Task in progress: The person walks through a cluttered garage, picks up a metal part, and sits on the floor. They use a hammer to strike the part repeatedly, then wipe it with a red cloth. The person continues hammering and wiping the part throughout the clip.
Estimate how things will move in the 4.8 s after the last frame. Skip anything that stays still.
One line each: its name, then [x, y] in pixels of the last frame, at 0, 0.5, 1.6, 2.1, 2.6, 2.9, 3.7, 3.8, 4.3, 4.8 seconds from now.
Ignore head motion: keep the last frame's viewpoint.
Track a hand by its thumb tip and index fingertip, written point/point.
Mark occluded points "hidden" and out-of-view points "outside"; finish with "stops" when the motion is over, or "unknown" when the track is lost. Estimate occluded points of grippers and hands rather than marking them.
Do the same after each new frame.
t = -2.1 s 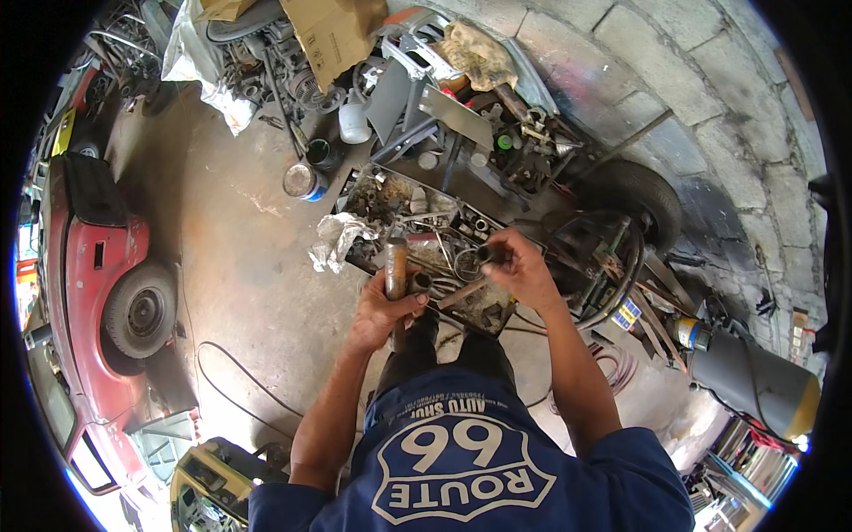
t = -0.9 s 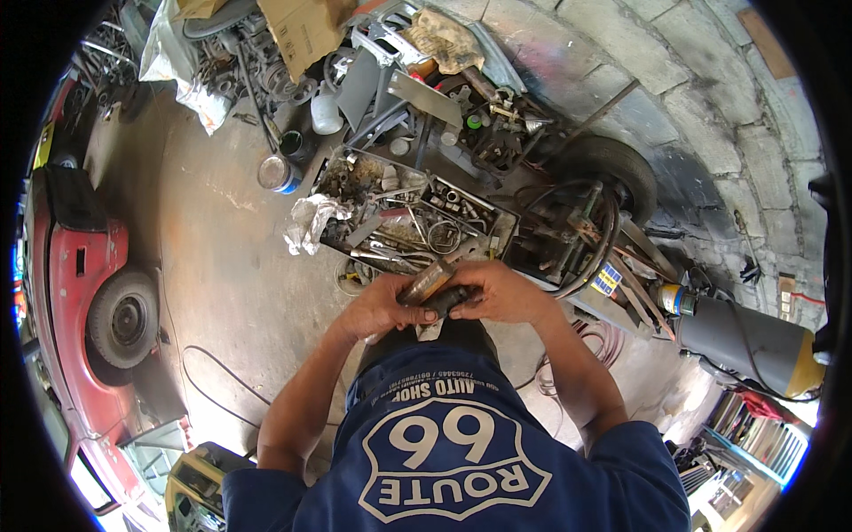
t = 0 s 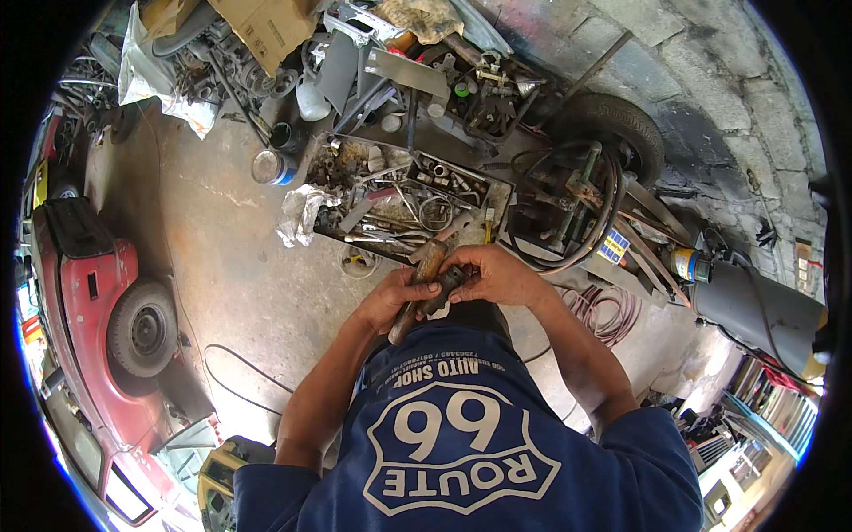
rusty steel pin: [418, 289] [412, 293] [401, 291] [406, 270] [433, 197] [400, 232] [329, 278] [340, 270] hidden hidden
dark metal socket: [453, 277] [449, 282] [457, 255] [476, 218] [527, 259] [499, 229] hidden hidden hidden hidden
left hand: [439, 289]/[441, 289] [433, 293]/[434, 294] [414, 286]/[425, 276] [424, 255]/[423, 258] [447, 189]/[435, 195] [411, 249]/[393, 245] [325, 292]/[317, 287] [334, 287]/[324, 283] [442, 302]/[435, 291] [554, 346]/[557, 336]
right hand: [452, 302]/[444, 276] [446, 306]/[439, 283] [444, 262]/[445, 258] [460, 218]/[465, 220] [512, 255]/[513, 258] [491, 236]/[496, 228] [478, 370]/[484, 370] [468, 396]/[461, 393] [473, 450]/[465, 446] [519, 448]/[512, 443]

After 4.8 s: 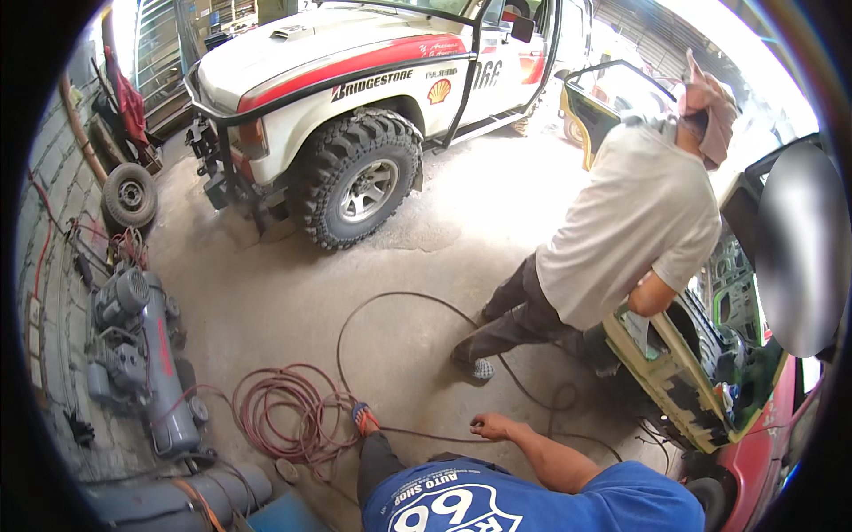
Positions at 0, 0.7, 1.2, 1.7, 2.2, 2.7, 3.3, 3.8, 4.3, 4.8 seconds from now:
rusty steel pin: hidden [317, 327] [428, 200] [491, 136] [510, 130] [534, 132] [546, 128] [555, 123] [572, 130] hidden
stripped green and yellow car door: [606, 113] [606, 113] [606, 113] [606, 113] [611, 137] [600, 163] [627, 202] [627, 202] hidden hidden
left hand: [378, 520]/[373, 527] [325, 337]/[315, 340] [406, 196]/[395, 197] [492, 142]/[486, 139] [509, 132]/[503, 130] [530, 131]/[527, 129] [543, 126]/[540, 124] [555, 125]/[551, 122] [575, 130]/[568, 130] [605, 124]/[598, 123]
right hand: [471, 433]/[472, 427] [470, 315]/[472, 323] [520, 141]/[522, 146] [589, 70]/[593, 64] [597, 77]/[600, 79] [595, 81]/[596, 86] unknown

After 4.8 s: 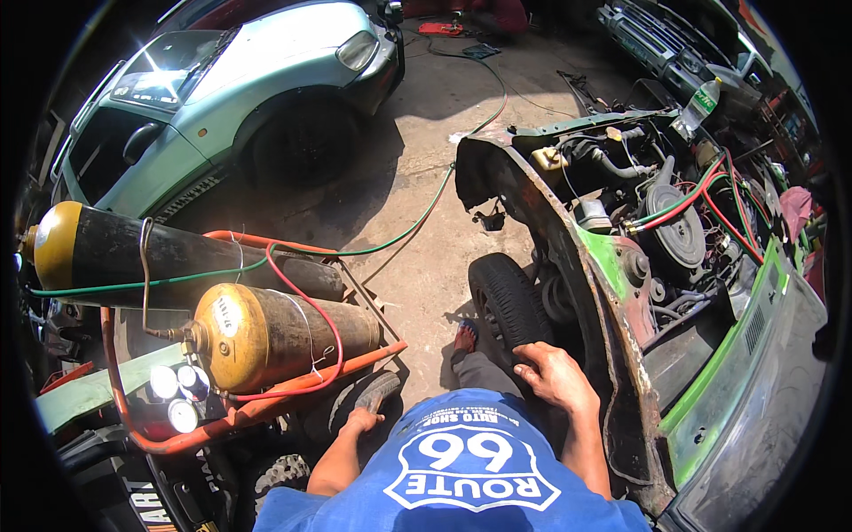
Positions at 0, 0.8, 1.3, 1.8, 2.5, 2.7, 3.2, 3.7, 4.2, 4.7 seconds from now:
rusty steel pin: hidden hidden [398, 81] [442, 36] [438, 1] outside outside outside outside outside
left hand: [388, 419]/[369, 418] [341, 263]/[329, 272] [402, 84]/[391, 87] [446, 36]/[438, 39] [439, 3]/[435, 5] outside outside outside outside outside
right hand: [519, 370]/[519, 354] [458, 137]/[463, 136] [472, 100]/[477, 104] [480, 25]/[482, 27] outside outside outside outside outside outside

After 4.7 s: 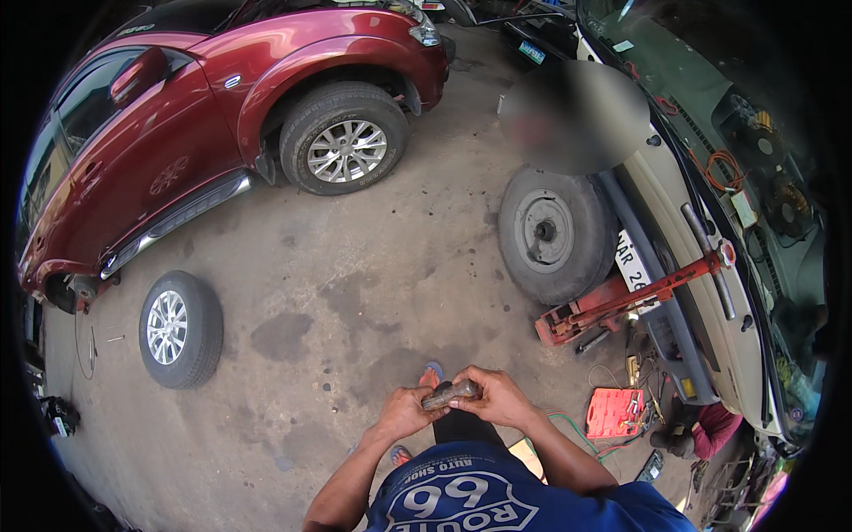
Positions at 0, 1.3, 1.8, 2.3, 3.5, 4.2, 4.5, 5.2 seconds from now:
rusty steel pin: [450, 395] [487, 146] [507, 116] [531, 106] [540, 130] stops
left hand: [447, 411]/[431, 406] [479, 149]/[480, 147] [503, 117]/[509, 117] [516, 93]/[516, 96] [546, 115]/[546, 119] [563, 110]/[566, 115] [567, 112]/[569, 117] [559, 117]/[563, 121]
right hand: [452, 406]/[456, 385] [486, 138]/[492, 145] [507, 110]/[509, 117] [530, 104]/[525, 103] [540, 124]/[534, 126] [544, 126]/[544, 129] stops

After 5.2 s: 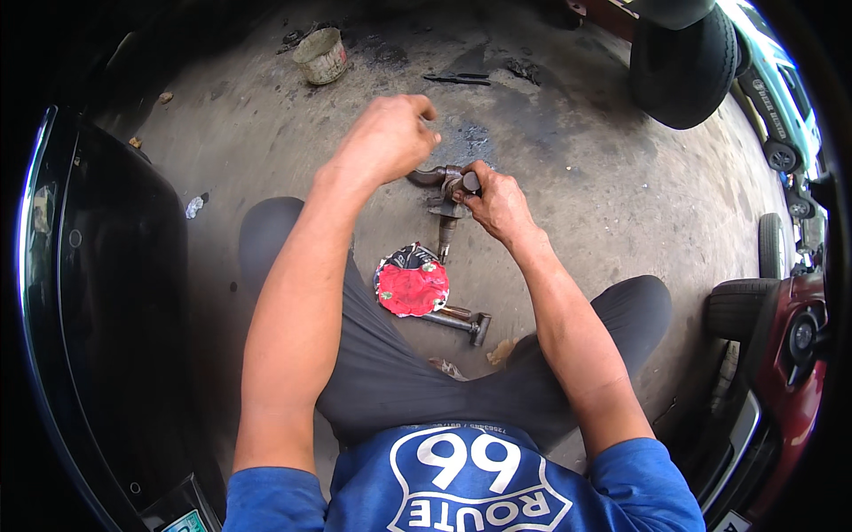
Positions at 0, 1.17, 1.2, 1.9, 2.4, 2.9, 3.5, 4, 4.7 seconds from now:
rusty steel pin: [467, 185] [452, 201] [450, 203] [454, 183] [465, 154] [467, 143] [475, 145] [477, 153] [473, 145]
steel-handled hammer: [458, 321] [438, 332] [438, 334] [467, 302] [466, 298] [443, 303] [454, 304] [504, 253] [460, 257]
left hand: [436, 145]/[430, 120] [451, 224]/[458, 197] [451, 225]/[457, 198] [469, 198]/[463, 185] [479, 159]/[470, 148] [483, 146]/[474, 137] [495, 156]/[484, 155] [501, 157]/[485, 160] [499, 148]/[483, 154]
right hand: [460, 195]/[471, 179] [435, 313]/[429, 327] [436, 314]/[430, 327] [492, 305]/[481, 307] [464, 277]/[470, 279] [443, 288]/[437, 292] [448, 283]/[445, 291] [500, 223]/[496, 235] [445, 223]/[446, 233]

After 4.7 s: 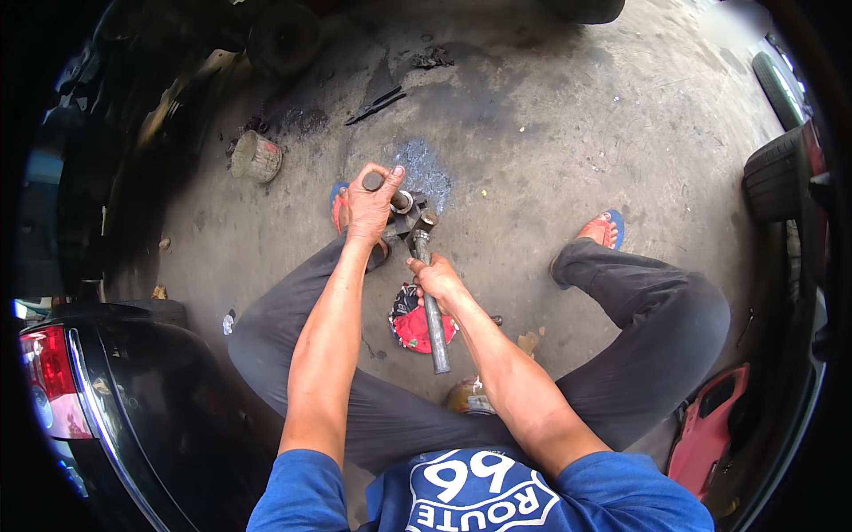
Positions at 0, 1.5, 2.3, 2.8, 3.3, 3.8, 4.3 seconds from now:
rusty steel pin: [381, 186] [385, 179] [391, 185] [403, 177] [412, 178] [409, 176] [406, 180]
steel-handled hammer: [430, 289] [441, 292] [432, 294] [459, 262] [438, 222] [499, 201] [459, 230]
left hand: [405, 174]/[396, 187] [414, 163]/[402, 177] [419, 175]/[403, 185] [431, 186]/[413, 185] [434, 189]/[419, 183] [435, 187]/[419, 185] [433, 179]/[422, 178]
right hand: [407, 262]/[417, 267] [422, 273]/[434, 278] [418, 279]/[432, 281] [439, 224]/[448, 238] [403, 186]/[433, 188] [468, 190]/[490, 193] [423, 209]/[449, 210]

